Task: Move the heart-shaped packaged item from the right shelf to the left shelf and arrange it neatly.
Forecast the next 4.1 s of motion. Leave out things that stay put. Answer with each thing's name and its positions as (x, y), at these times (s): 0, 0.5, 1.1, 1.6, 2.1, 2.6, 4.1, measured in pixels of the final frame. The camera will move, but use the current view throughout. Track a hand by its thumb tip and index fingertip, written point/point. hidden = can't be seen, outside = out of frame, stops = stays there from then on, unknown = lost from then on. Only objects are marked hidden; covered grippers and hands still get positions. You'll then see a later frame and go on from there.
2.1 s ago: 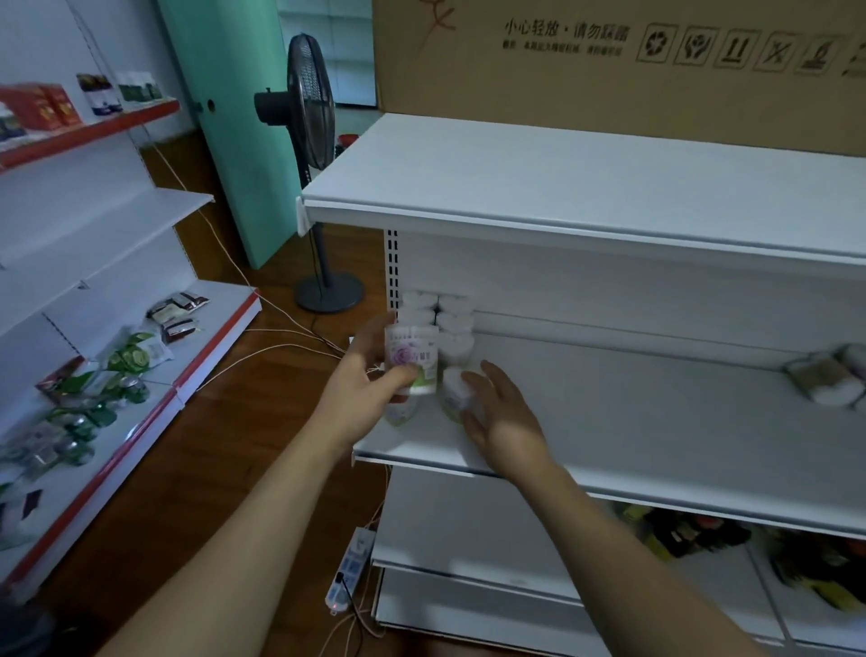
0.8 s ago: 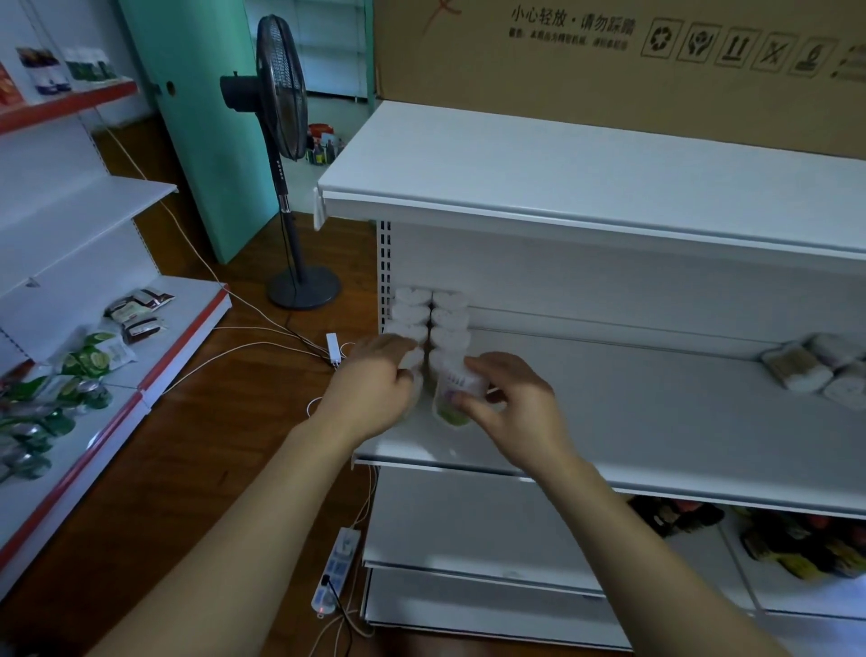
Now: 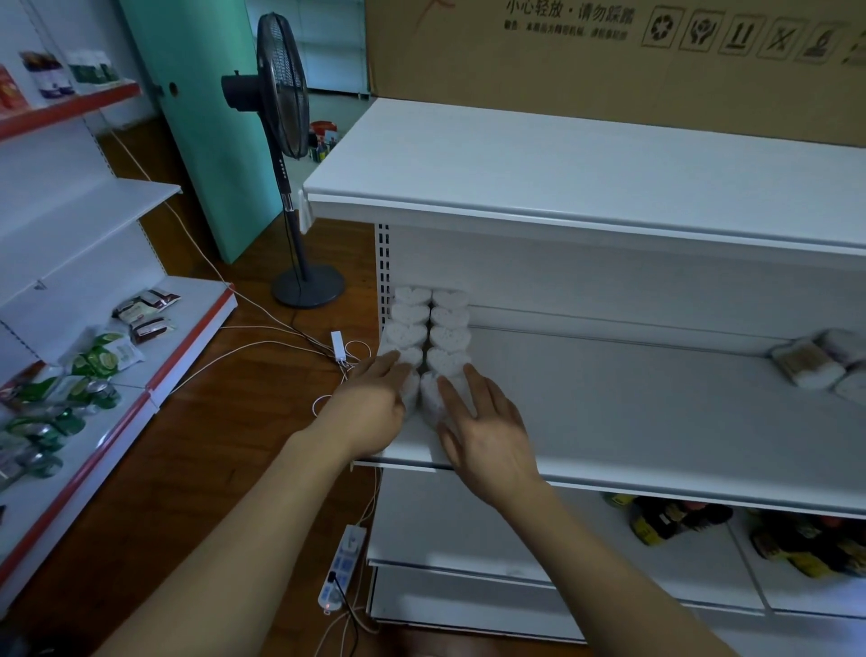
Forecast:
heart-shaped cotton swab box: hidden (865, 381) (865, 381) (853, 380) outside (809, 399) (767, 420)
heart-shaped cotton swab box: (807, 364) (807, 364) (807, 364) (807, 364) (807, 364) (808, 366) (824, 429)
left hand: (400, 395)/(407, 355) (553, 370)/(532, 333) (846, 399)/(815, 365) (854, 390)/(829, 370) outside (830, 377)/(770, 362) (772, 409)/(761, 396)
right hand: (448, 429)/(450, 380) (572, 411)/(584, 370) (864, 419)/outside (844, 397)/(862, 371) outside (819, 392)/(809, 346) (830, 416)/(820, 382)

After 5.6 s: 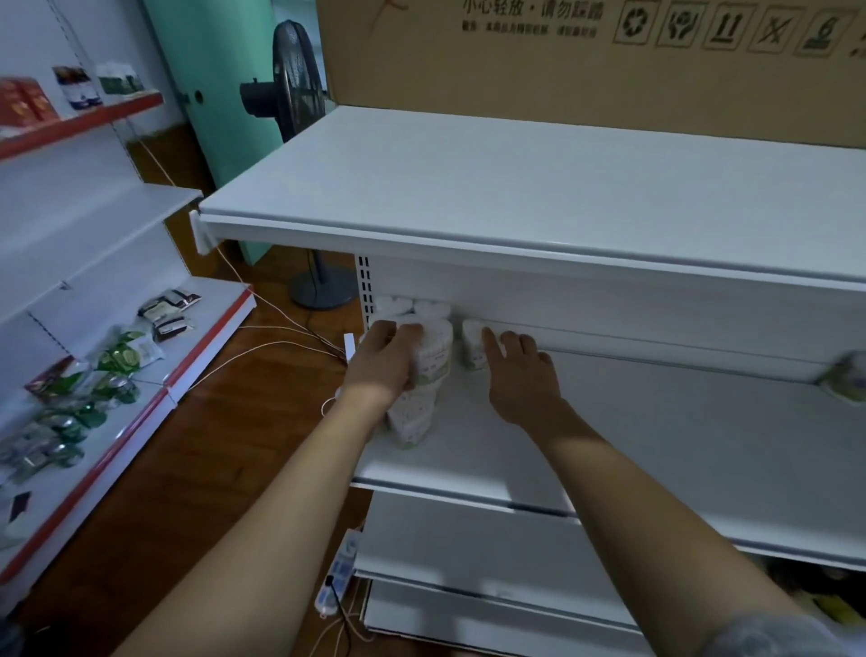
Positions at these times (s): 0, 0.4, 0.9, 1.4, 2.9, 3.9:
heart-shaped cotton swab box: (430, 350) (427, 346) (462, 343) (489, 338) (473, 342) (473, 342)
heart-shaped cotton swab box: (476, 344) (466, 329) (469, 317) stops
heart-shaped cotton swab box: (848, 378) (848, 378) (848, 378) (848, 378) (848, 378) outside
left hand: (423, 317)/(423, 330) (420, 312)/(417, 336) (454, 310)/(448, 328) (437, 316)/(438, 333) (637, 370)/(628, 339) outside
right hand: (500, 374)/(491, 325) (485, 352)/(481, 309) (465, 354)/(469, 307) (486, 348)/(501, 320) (678, 408)/(695, 376) outside

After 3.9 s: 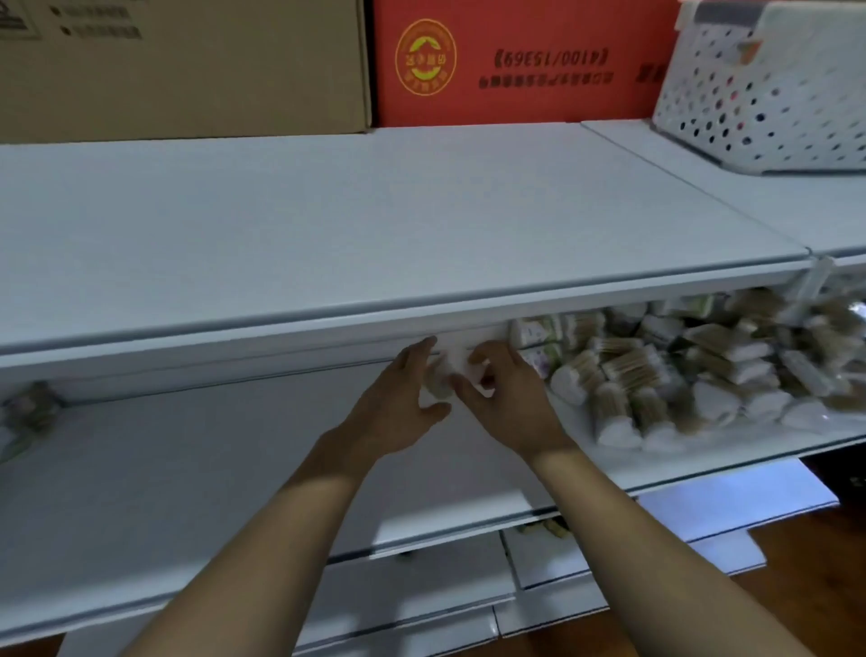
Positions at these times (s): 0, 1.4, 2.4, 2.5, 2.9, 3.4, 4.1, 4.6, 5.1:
heart-shaped cotton swab box: (448, 373) (322, 424) outside outside outside outside outside outside hidden
heart-shaped cotton swab box: (614, 417) (393, 435) outside outside outside outside outside outside hidden
left hand: (447, 402)/(431, 338) (342, 448)/(302, 392) outside outside outside outside outside outside outside
right hand: (455, 381)/(472, 367) (391, 416)/(393, 393) outside outside outside outside outside outside outside/(21, 471)

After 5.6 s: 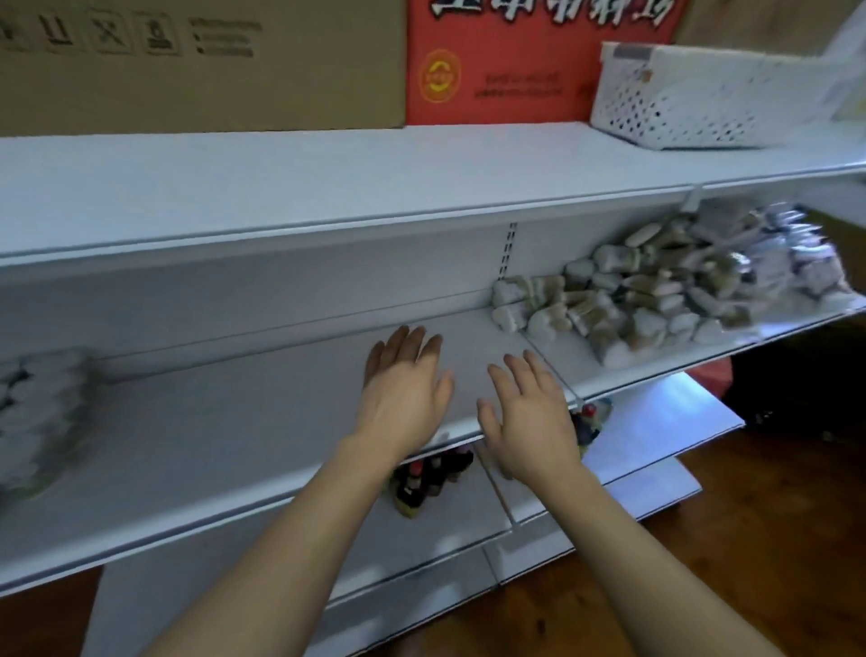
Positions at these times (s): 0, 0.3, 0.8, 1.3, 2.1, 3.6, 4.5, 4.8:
heart-shaped cotton swab box: (610, 347) (610, 347) (604, 341) (603, 333) (466, 381) outside outside outside
heart-shaped cotton swab box: (647, 329) (647, 329) (647, 329) (637, 325) (500, 362) (91, 419) (27, 496) (24, 505)
left hand: (447, 369)/(434, 332) (573, 354)/(557, 328) (595, 347)/(595, 314) (611, 347)/(584, 319) (478, 385)/(444, 342) (30, 446)/outside outside outside
right hand: (486, 401)/(498, 371) (601, 375)/(617, 356) (604, 358)/(601, 346) (654, 341)/(640, 308) (500, 387)/(483, 339) (57, 456)/(80, 376) (9, 523)/(2, 483) outside/(6, 448)

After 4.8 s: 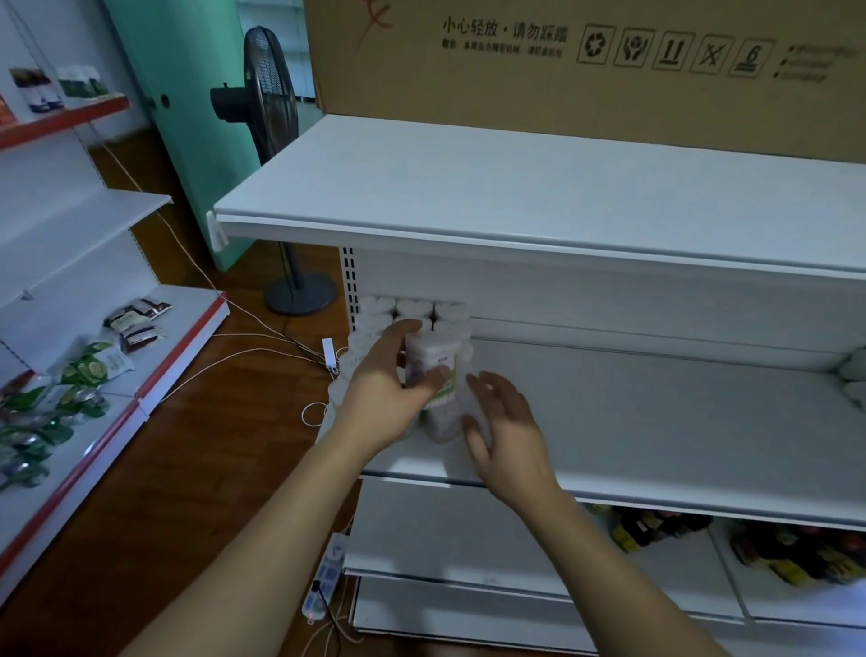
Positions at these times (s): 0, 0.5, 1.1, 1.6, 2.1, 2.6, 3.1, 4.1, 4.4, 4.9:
heart-shaped cotton swab box: (432, 366) (508, 366) (492, 339) (483, 328) stops
left hand: (443, 367)/(419, 321) (532, 388)/(489, 312) (468, 375)/(463, 356) (467, 373)/(460, 357) (516, 356)/(503, 338) (820, 422)/(780, 389) outside outside outside outside
right hand: (466, 416)/(472, 378) (520, 370)/(521, 342) (496, 355)/(502, 339) (505, 356)/(494, 317) (560, 371)/(562, 331) (861, 485)/outside outside outside outside outside

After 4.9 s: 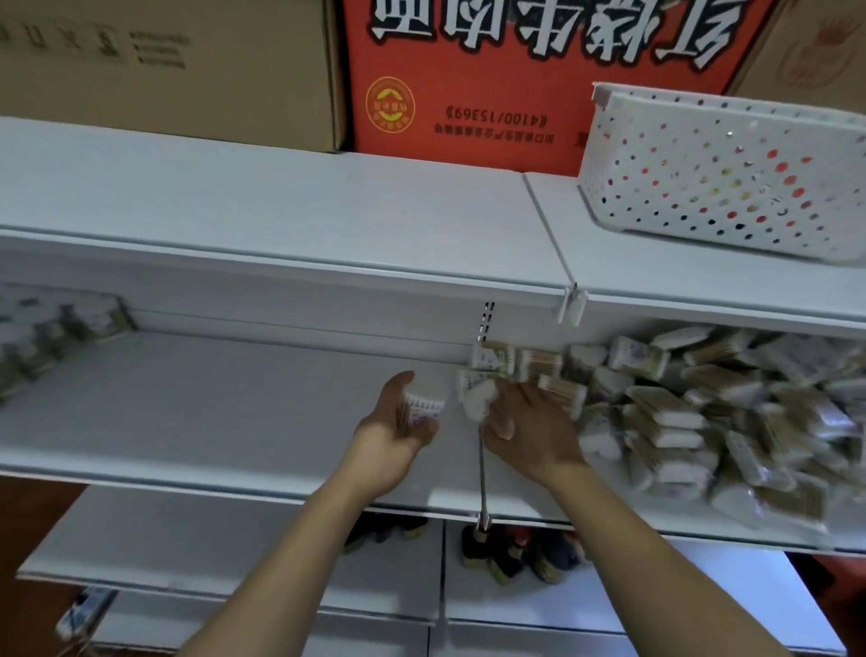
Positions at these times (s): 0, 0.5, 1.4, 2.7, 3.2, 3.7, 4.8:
heart-shaped cotton swab box: (424, 405) (433, 404) (108, 423) outside outside outside (91, 352)
heart-shaped cotton swab box: (482, 400) (474, 415) (118, 419) (58, 335) (62, 328) outside outside
left hand: (433, 420)/(414, 374) (435, 421)/(417, 364) (63, 412)/(66, 371) outside outside outside outside/(8, 328)
right hand: (491, 427)/(497, 385) (481, 423)/(483, 378) (112, 436)/(141, 380) (94, 356)/(86, 319) (77, 350)/(86, 335) (28, 310)/(53, 298) (45, 358)/(73, 344)

